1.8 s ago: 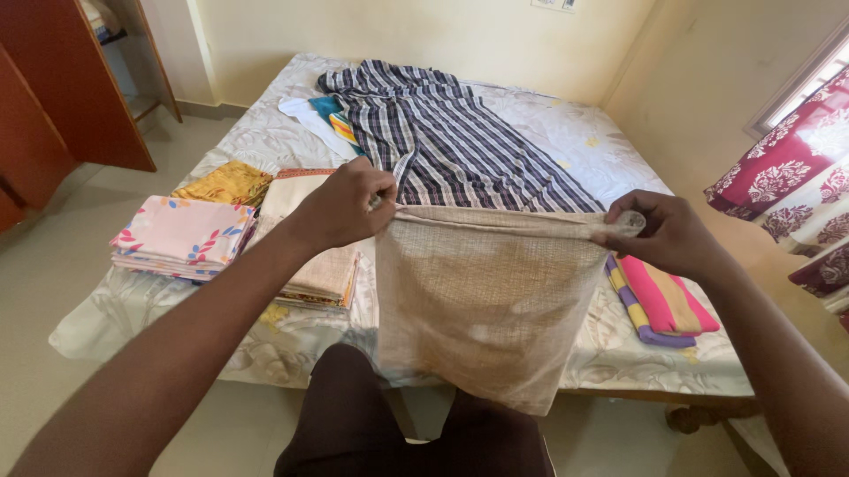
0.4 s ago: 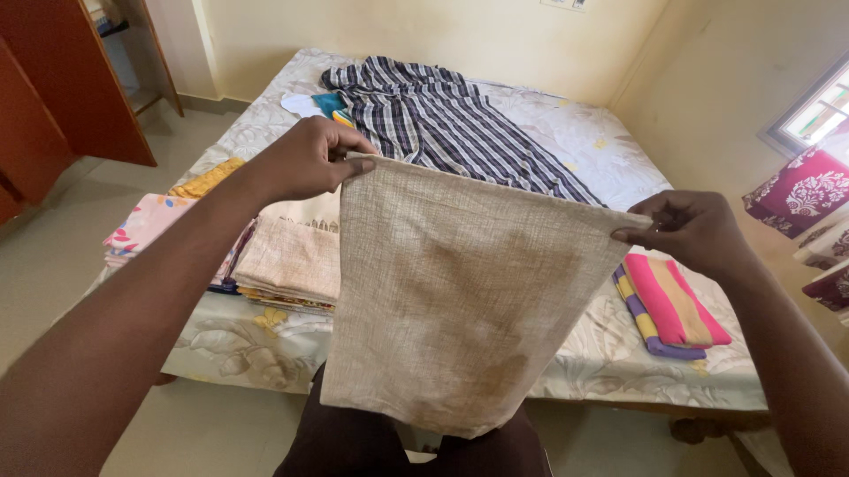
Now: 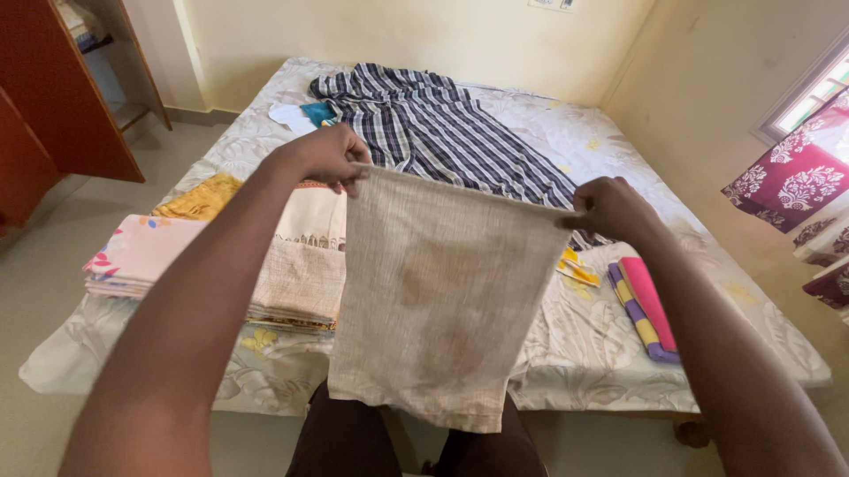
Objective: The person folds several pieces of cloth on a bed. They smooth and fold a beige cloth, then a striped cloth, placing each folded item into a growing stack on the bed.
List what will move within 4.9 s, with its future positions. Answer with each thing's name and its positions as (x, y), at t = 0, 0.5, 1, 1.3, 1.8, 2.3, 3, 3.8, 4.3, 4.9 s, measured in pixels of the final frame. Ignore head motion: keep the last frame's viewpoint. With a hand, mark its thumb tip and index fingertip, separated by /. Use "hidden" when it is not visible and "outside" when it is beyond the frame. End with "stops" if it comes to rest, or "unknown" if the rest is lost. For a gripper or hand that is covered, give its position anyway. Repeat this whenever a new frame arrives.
beige woven cloth: (440, 294) (444, 246) (422, 395) (422, 420) (420, 408) (426, 398) (424, 397) (419, 394) (422, 409) (427, 430)
left hand: (369, 176)/(364, 180) (356, 193)/(364, 191) outside/(328, 476) outside (370, 298)/(377, 292) (364, 299)/(366, 301) (366, 300)/(367, 300) (369, 295)/(377, 290) (356, 296)/(360, 289) (338, 392)/(342, 382)
right hand: (563, 222)/(591, 219) (574, 257)/(580, 243) outside outside (489, 339)/(492, 336) (475, 328)/(480, 322) (462, 329)/(466, 312) (463, 329)/(460, 296) (487, 308)/(490, 303) (526, 411)/(527, 403)

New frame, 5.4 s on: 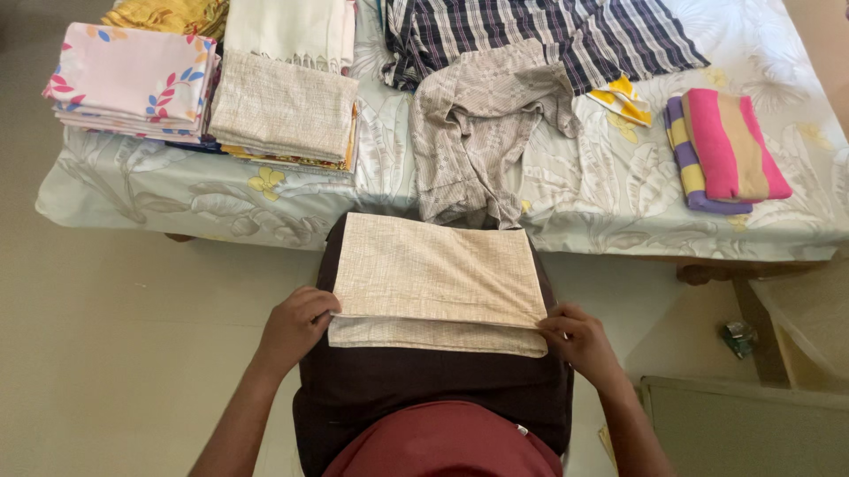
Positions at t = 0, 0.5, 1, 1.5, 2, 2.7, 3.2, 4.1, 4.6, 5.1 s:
beige woven cloth: (438, 281) (440, 293) (444, 296) (429, 296) (438, 294) (437, 295) (466, 273) (472, 311) (488, 329) (497, 356)
left hand: (331, 314)/(335, 306) (332, 344)/(334, 339) (378, 270)/(368, 265) (410, 267)/(384, 236) (374, 251)/(330, 236) (368, 253)/(371, 241) (433, 254)/(424, 216) (437, 265)/(458, 241) (439, 303)/(465, 302) (458, 324)/(461, 279)
right hand: (539, 331)/(539, 321) (546, 365)/(546, 358) (503, 298)/(509, 287) (441, 273)/(461, 252) (510, 273)/(538, 259) (514, 274)/(509, 267) (497, 275)/(505, 268) (504, 285)/(568, 231) (533, 316)/(551, 300) (537, 302)/(568, 297)

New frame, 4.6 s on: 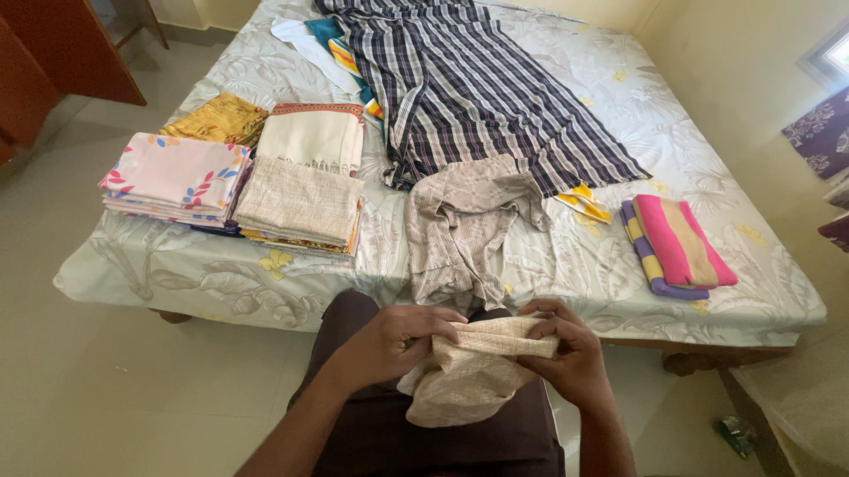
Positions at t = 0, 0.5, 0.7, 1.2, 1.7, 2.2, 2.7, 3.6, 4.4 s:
beige woven cloth: (475, 367) (484, 393) (482, 377) (420, 331) (420, 337) (432, 356) (435, 354) (409, 344) (316, 274)
left hand: (433, 341)/(455, 338) (450, 354)/(451, 323) (474, 368)/(471, 339) (377, 312)/(389, 295) (384, 305)/(390, 299) (393, 316)/(393, 303) (401, 363)/(397, 329) (360, 325)/(379, 314) (227, 303)/(264, 279)
right hand: (513, 358)/(527, 343) (516, 348)/(542, 342) (504, 332)/(516, 289) (493, 339)/(489, 345) (499, 333)/(509, 331) (485, 359)/(477, 343) (499, 347)/(479, 334) (434, 327)/(425, 320) (371, 279)/(378, 259)

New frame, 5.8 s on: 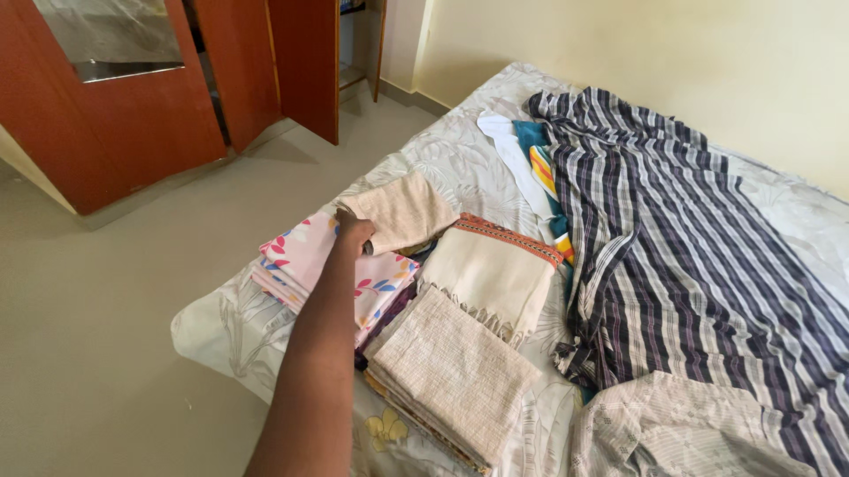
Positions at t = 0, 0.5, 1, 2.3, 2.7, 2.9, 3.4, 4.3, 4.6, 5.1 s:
black and white striped cloth: (690, 252) (690, 252) (690, 252) (690, 252) (690, 252) (690, 252) (690, 252) (690, 252) (690, 290) (708, 286)
grey patterned shirt: (683, 431) (683, 431) (683, 431) outside outside outside outside outside stops
left hand: (381, 222)/(351, 204) (370, 213)/(336, 192) (431, 241)/(404, 216) outside outside outside outside outside outside outside

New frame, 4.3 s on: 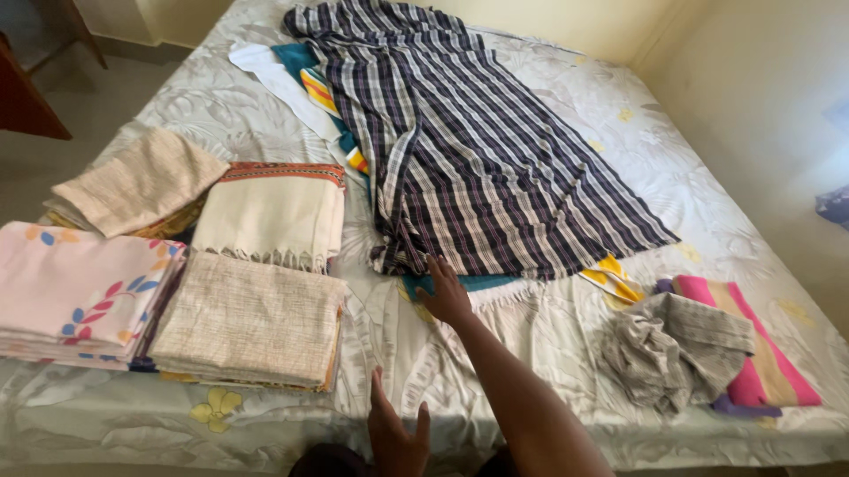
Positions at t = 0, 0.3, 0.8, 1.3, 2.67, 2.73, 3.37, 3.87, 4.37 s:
black and white striped cloth: (471, 152) (482, 154) (486, 144) (500, 154) (502, 241) (499, 246) (539, 92) (663, 218) (492, 273)
left hand: (422, 404)/(372, 370) (421, 406)/(373, 372) (424, 413)/(378, 377) (417, 435)/(375, 396) outside outside (491, 447)/(436, 397) (480, 327)/(479, 314) (497, 405)/(475, 377)
right hand: (419, 292)/(433, 255) (426, 261)/(430, 258) (471, 248)/(466, 252) (514, 317)/(501, 306) (576, 383)/(540, 372) (575, 350)/(553, 343) (821, 3)/outside unknown

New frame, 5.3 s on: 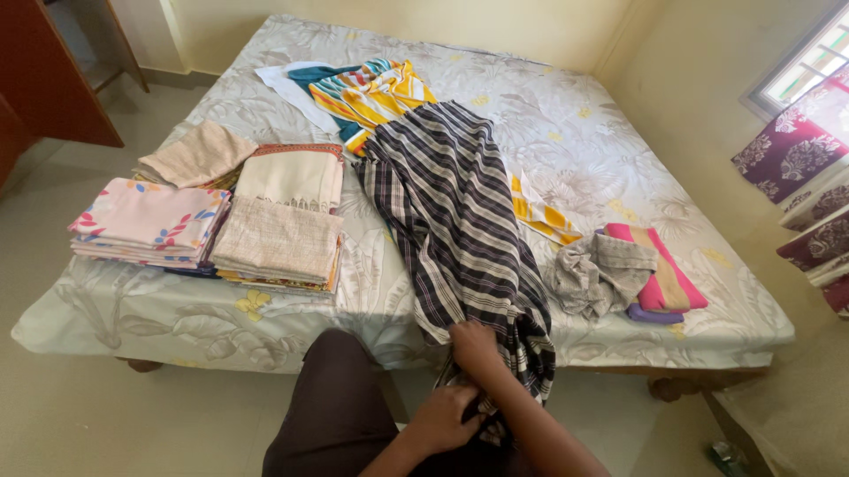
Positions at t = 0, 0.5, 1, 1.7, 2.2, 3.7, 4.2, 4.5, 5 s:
black and white striped cloth: (458, 232) (450, 249) (449, 251) (462, 260) (453, 271) (451, 274) (445, 271) (421, 275) (439, 273)
left hand: (480, 416)/(478, 389) (400, 296)/(414, 289) (404, 271)/(422, 262) (455, 378)/(456, 368) (442, 352)/(412, 323) (375, 331)/(376, 312) (277, 279)/(272, 280) (175, 303)/(173, 300) (377, 288)/(391, 282)
right hand: (450, 349)/(452, 322) (427, 393)/(433, 404) (503, 383)/(490, 399) (453, 415)/(479, 351) (523, 375)/(510, 377) (385, 342)/(392, 325) (437, 346)/(431, 328) (506, 337)/(500, 312) (441, 329)/(441, 307)

